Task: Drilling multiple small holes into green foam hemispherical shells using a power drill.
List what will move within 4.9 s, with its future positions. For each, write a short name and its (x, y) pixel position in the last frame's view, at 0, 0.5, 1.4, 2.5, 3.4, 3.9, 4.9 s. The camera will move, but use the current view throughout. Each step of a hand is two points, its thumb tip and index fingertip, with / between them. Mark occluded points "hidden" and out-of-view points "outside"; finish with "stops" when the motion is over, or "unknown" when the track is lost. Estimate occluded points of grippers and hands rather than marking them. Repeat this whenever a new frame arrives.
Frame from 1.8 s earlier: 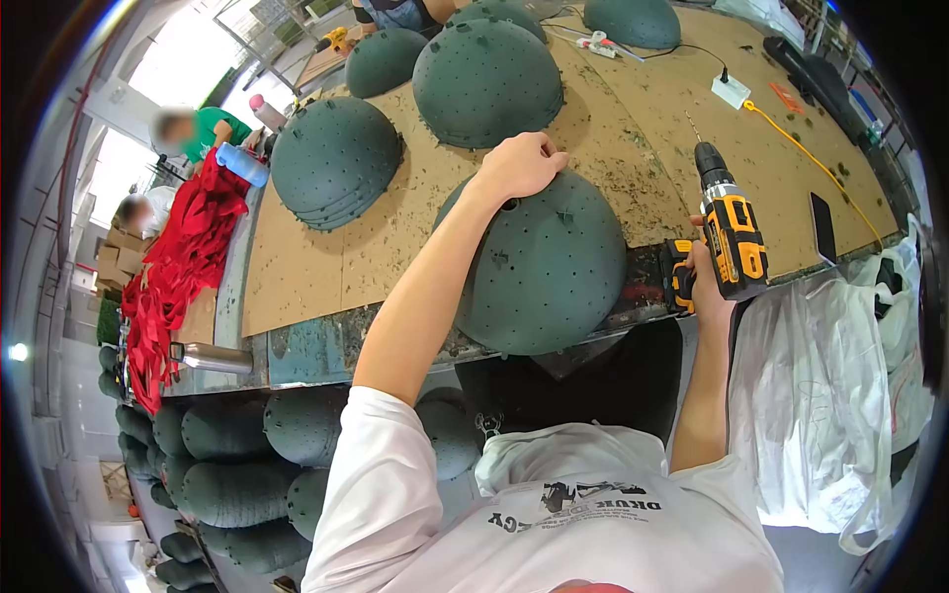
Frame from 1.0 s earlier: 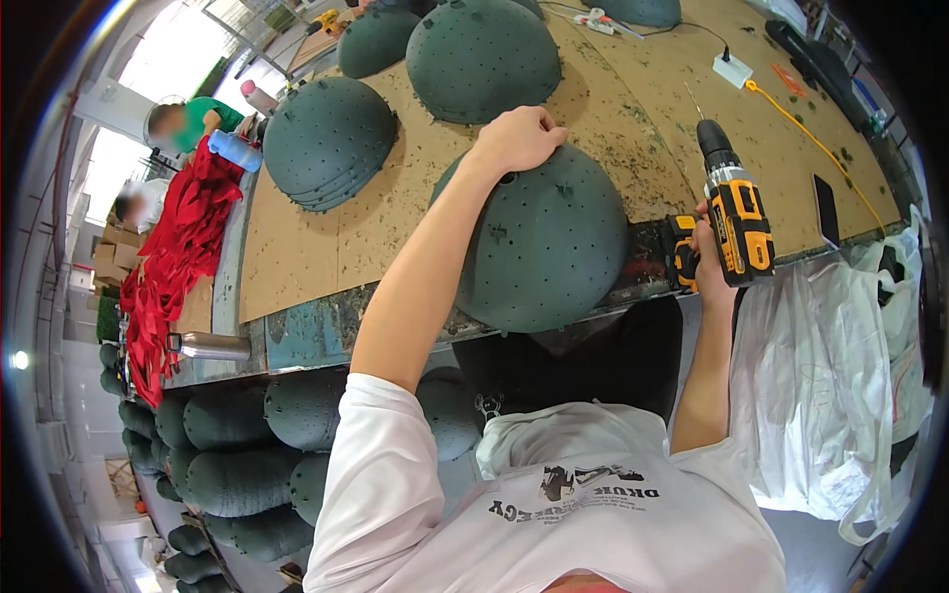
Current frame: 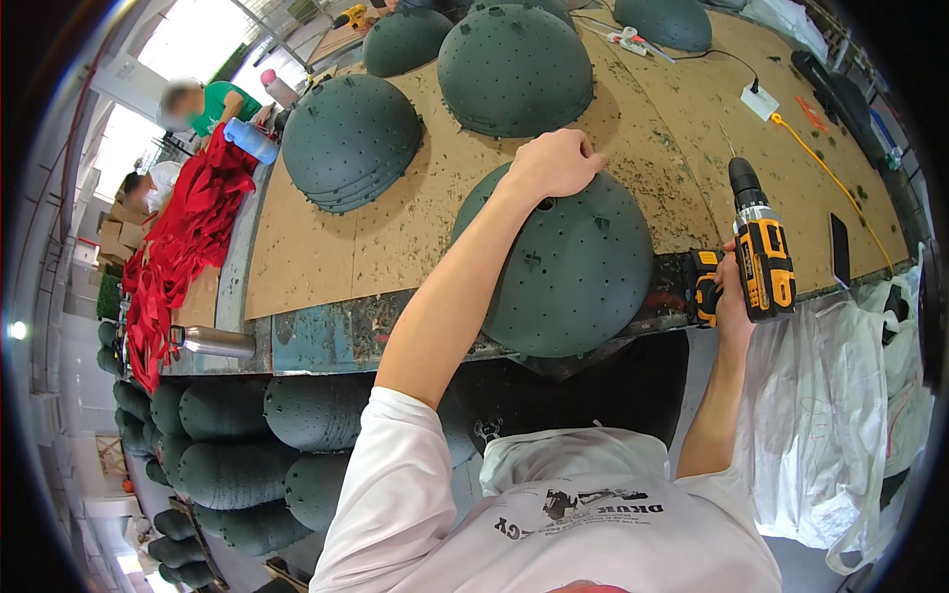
yellow and black cordless drill: (755, 258) (757, 258) (756, 253) (756, 389) (627, 470) (652, 480) (645, 478)
left hand: (600, 162)/(581, 162) (604, 164)/(583, 163) (595, 147)/(573, 145) (580, 146)/(561, 147) (588, 142)/(571, 139) stops
right hand: (729, 256)/(732, 241) (729, 257)/(730, 244) (723, 244)/(724, 235) (719, 380)/(720, 353) (608, 469)/(641, 431) (621, 469)/(664, 438) (617, 474)/(650, 436)

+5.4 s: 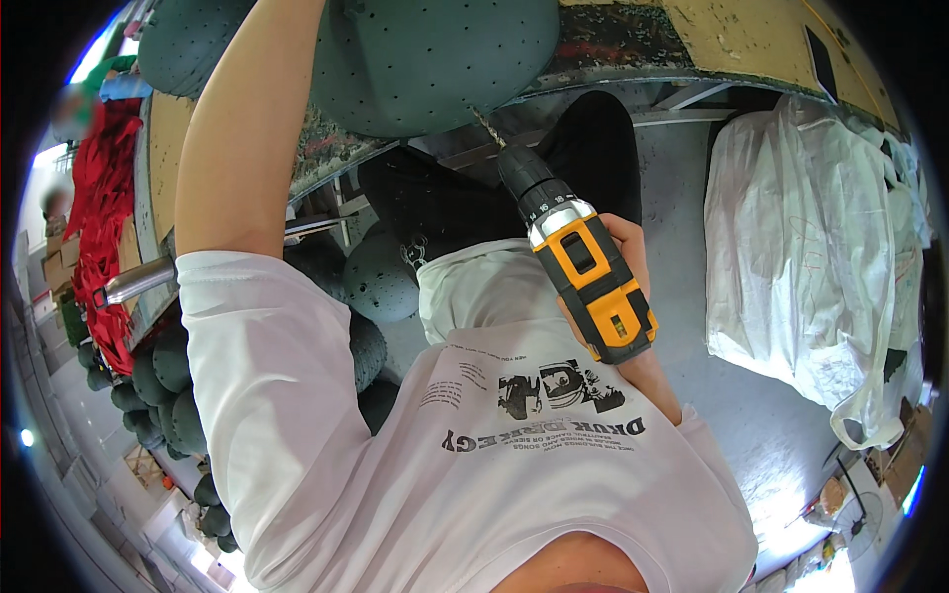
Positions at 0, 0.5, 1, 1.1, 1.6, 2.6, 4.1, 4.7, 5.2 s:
yellow and black cordless drill: (584, 273) (577, 258) (610, 249) (613, 232) (618, 215) (628, 233) (499, 174) (779, 154) outside
green perforated hemispherical shell: (429, 39) (430, 36) (436, 32) (437, 33) (442, 32) (450, 31) (488, 40) (455, 39) (416, 34)
left hand: outside outside outside outside outside outside outside outside (411, 197)/(427, 187)
right hand: (553, 276)/(591, 220) (532, 263)/(584, 192) (538, 248)/(598, 182) (544, 231)/(598, 162) (554, 233)/(585, 179) (558, 256)/(610, 186) (485, 221)/(526, 93) (713, 150)/(720, 115) outside

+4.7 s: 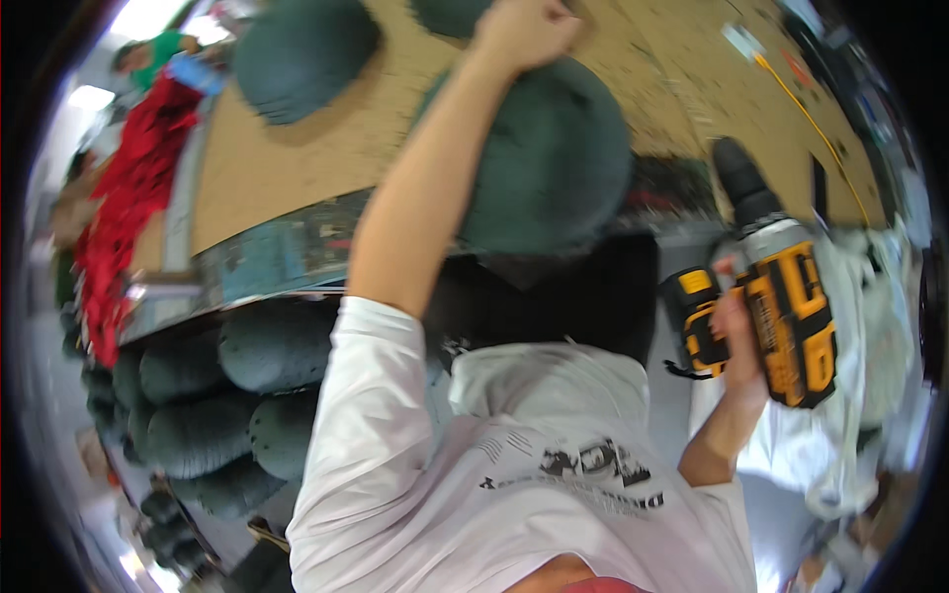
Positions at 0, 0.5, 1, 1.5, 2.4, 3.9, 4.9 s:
yellow and black cordless drill: (771, 304) (729, 159) stops
green perforated hemispherical shell: (526, 156) (513, 153) (514, 151) (517, 153) (517, 140) (510, 91) (444, 88)
left hand: (582, 21)/(570, 22) (483, 300)/(494, 293) (527, 266)/(541, 258) (528, 266)/(538, 253) (537, 261)/(540, 239) (495, 167)/(487, 143) (344, 176)/(353, 155)
right hand: (728, 302)/(737, 275) (710, 152)/(712, 139) (705, 154)/(710, 138) (709, 158)/(713, 142) (710, 156)/(716, 140) (704, 148)/(714, 135) (704, 149)/(713, 136)

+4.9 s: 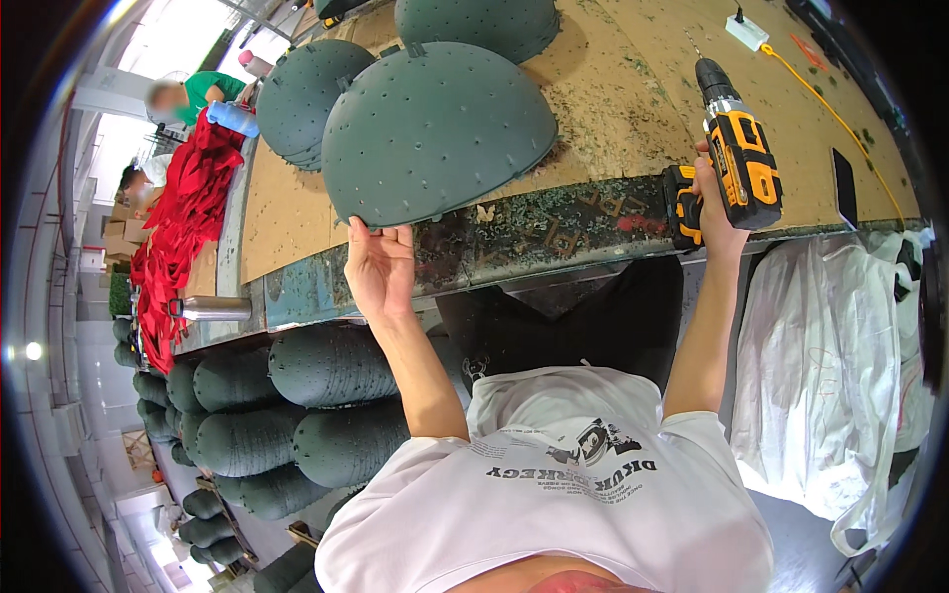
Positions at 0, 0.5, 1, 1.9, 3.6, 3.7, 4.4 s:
green perforated hemispherical shell: (436, 133) (424, 134) (426, 137) (426, 142) (442, 152) stops
left hand: (348, 226)/(353, 208) (335, 229)/(340, 217) (344, 229)/(348, 217) (352, 243)/(356, 230) (381, 253)/(384, 240) stops

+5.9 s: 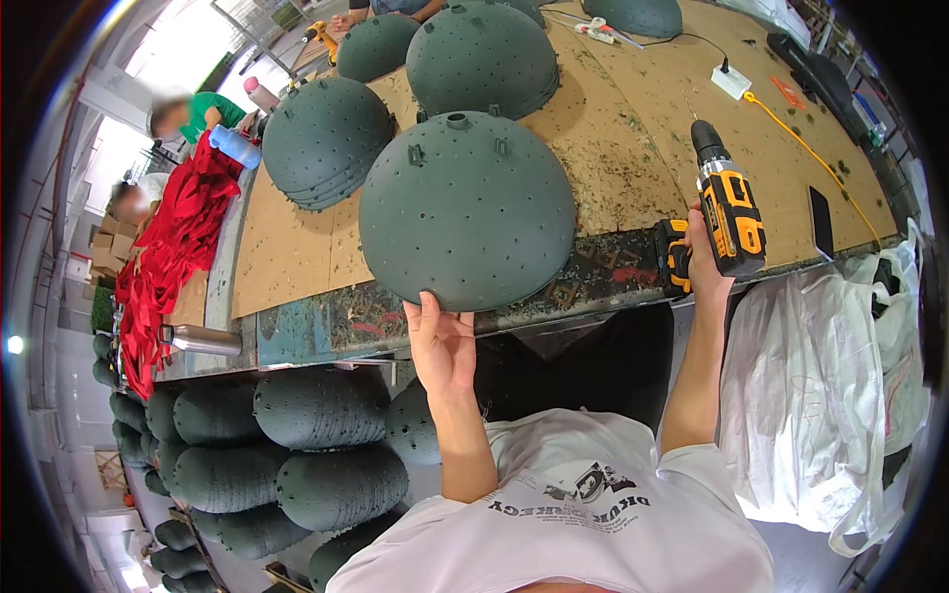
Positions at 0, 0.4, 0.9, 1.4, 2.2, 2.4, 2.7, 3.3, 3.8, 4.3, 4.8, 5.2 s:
left hand: (423, 292)/(412, 268) (419, 290)/(410, 266) (417, 289)/(408, 266) (415, 290)/(406, 267) (414, 292)/(403, 266) (414, 290)/(407, 267) (403, 294)/(400, 273) (402, 295)/(402, 275) (403, 295)/(402, 273) (404, 295)/(401, 273) (407, 292)/(404, 271) (430, 282)/(423, 263)

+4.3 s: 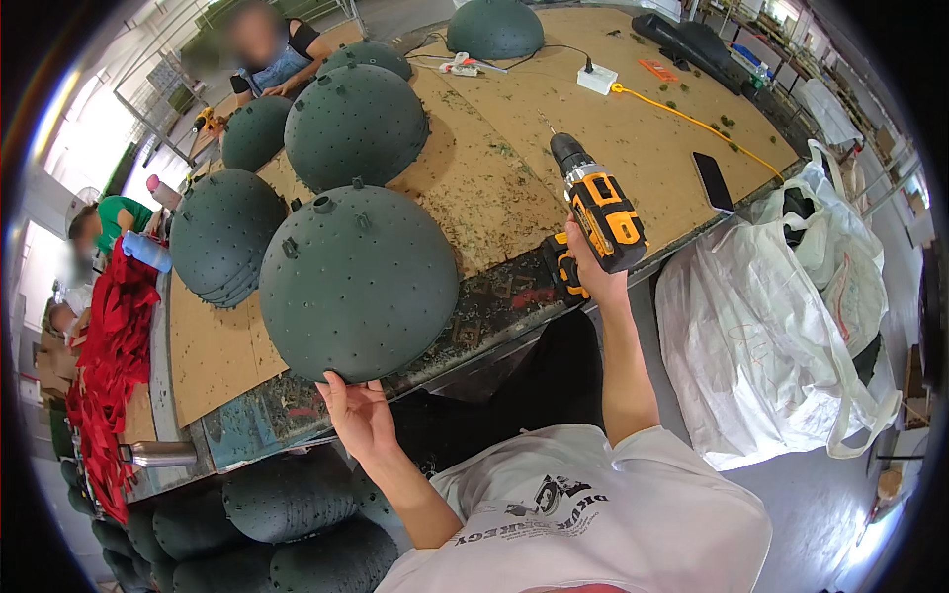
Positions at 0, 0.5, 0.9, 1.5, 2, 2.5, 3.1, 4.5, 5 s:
left hand: (325, 374)/(319, 353) (328, 370)/(321, 350) (345, 356)/(335, 340) (341, 360)/(333, 338) (347, 362)/(334, 341) (350, 362)/(335, 342) (355, 365)/(337, 343) (348, 374)/(334, 353) (347, 368)/(332, 347)
right hand: (568, 229)/(574, 217) (571, 229)/(576, 218) (596, 217)/(593, 211) (585, 213)/(584, 207) (587, 215)/(585, 208) (579, 217)/(578, 210) (580, 221)/(578, 210) unknown

